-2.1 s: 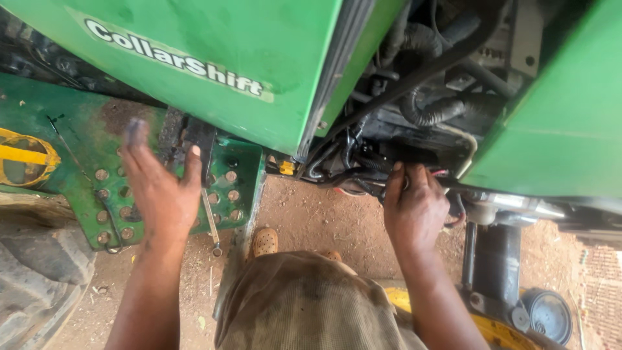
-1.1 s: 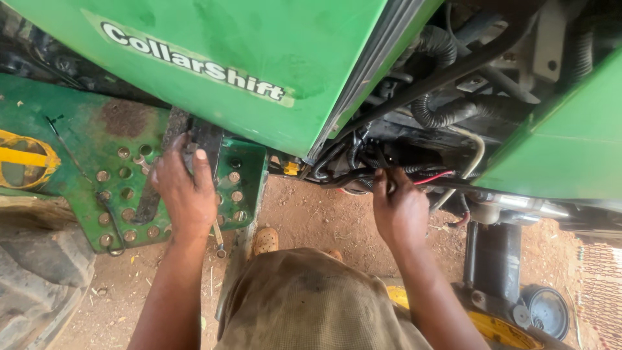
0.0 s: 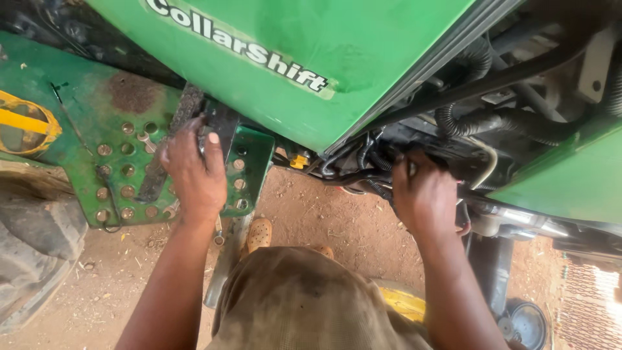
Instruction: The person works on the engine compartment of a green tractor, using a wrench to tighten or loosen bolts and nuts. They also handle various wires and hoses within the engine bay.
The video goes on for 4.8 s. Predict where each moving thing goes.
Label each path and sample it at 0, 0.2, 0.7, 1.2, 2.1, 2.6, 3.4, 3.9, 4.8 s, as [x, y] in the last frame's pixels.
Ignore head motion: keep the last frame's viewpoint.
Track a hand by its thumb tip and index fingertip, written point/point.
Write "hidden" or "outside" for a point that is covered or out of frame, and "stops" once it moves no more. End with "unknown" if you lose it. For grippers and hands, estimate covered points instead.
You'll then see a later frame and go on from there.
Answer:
long steel ring wrench: [410, 167] [398, 186] [397, 186] [401, 179] [397, 185] [397, 181] [405, 184] [408, 179] [420, 224]
left hand: [212, 137]/[201, 121] [211, 134]/[201, 119] [212, 136]/[204, 119] [212, 134]/[208, 117] [212, 138]/[208, 121] [214, 133]/[209, 115] [213, 136]/[209, 119] [213, 135]/[211, 119] [321, 203]/[315, 171]
right hand: [403, 162]/[406, 169] [397, 183]/[397, 187] [395, 185]/[394, 191] [397, 169]/[393, 176] [398, 188]/[396, 194] [394, 185]/[391, 185] [404, 184]/[400, 190] [406, 170]/[397, 179] [440, 250]/[424, 255]

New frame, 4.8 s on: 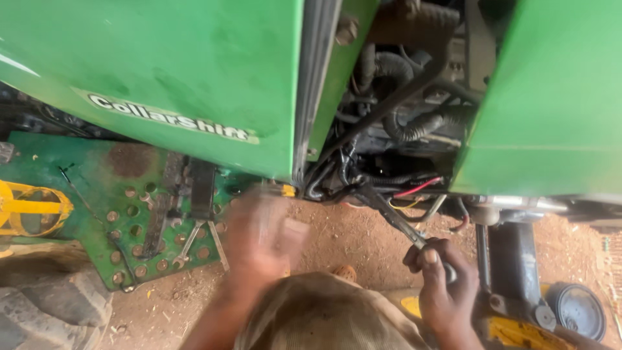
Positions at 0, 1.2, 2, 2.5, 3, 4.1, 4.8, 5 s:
long steel ring wrench: [403, 227] [405, 198] [389, 191] [396, 192] [403, 173] [396, 188] [450, 295] [398, 285]
left hand: [299, 227]/[284, 199] [341, 219]/[340, 205] [198, 209]/[195, 191] [198, 209]/[197, 189] [199, 208]/[197, 189] [198, 208]/[199, 191] [199, 209]/[197, 193] [198, 208]/[197, 199]
right hand: [426, 249]/[415, 256] [420, 217]/[418, 211] [395, 204]/[390, 197] [403, 203]/[398, 196] [399, 178]/[393, 162] [388, 175]/[381, 177] [433, 254]/[425, 242] [398, 286]/[392, 274]

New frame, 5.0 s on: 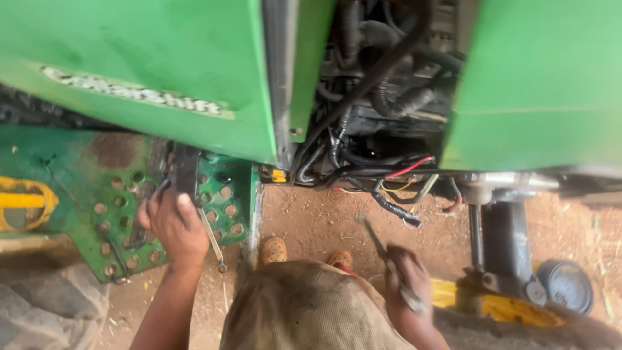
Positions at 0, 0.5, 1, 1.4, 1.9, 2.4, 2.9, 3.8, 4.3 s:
long steel ring wrench: [391, 264] [372, 237] [351, 235] [354, 227] [349, 216] [352, 214] [360, 217] [385, 259] [384, 168]
left hand: [184, 194]/[183, 185] [183, 196]/[177, 188] [356, 198]/[359, 202] [362, 198]/[363, 200] [356, 204]/[346, 187] [355, 199]/[350, 183] [358, 175]/[358, 153] [339, 188]/[345, 158] [341, 186]/[345, 157]
right hand: [391, 266]/[384, 255] [369, 238]/[365, 227] [344, 235]/[350, 217] [351, 254]/[364, 236] [345, 237]/[346, 225] [349, 237]/[343, 230] [358, 238]/[354, 229] [402, 305]/[397, 284] [395, 185]/[396, 186]

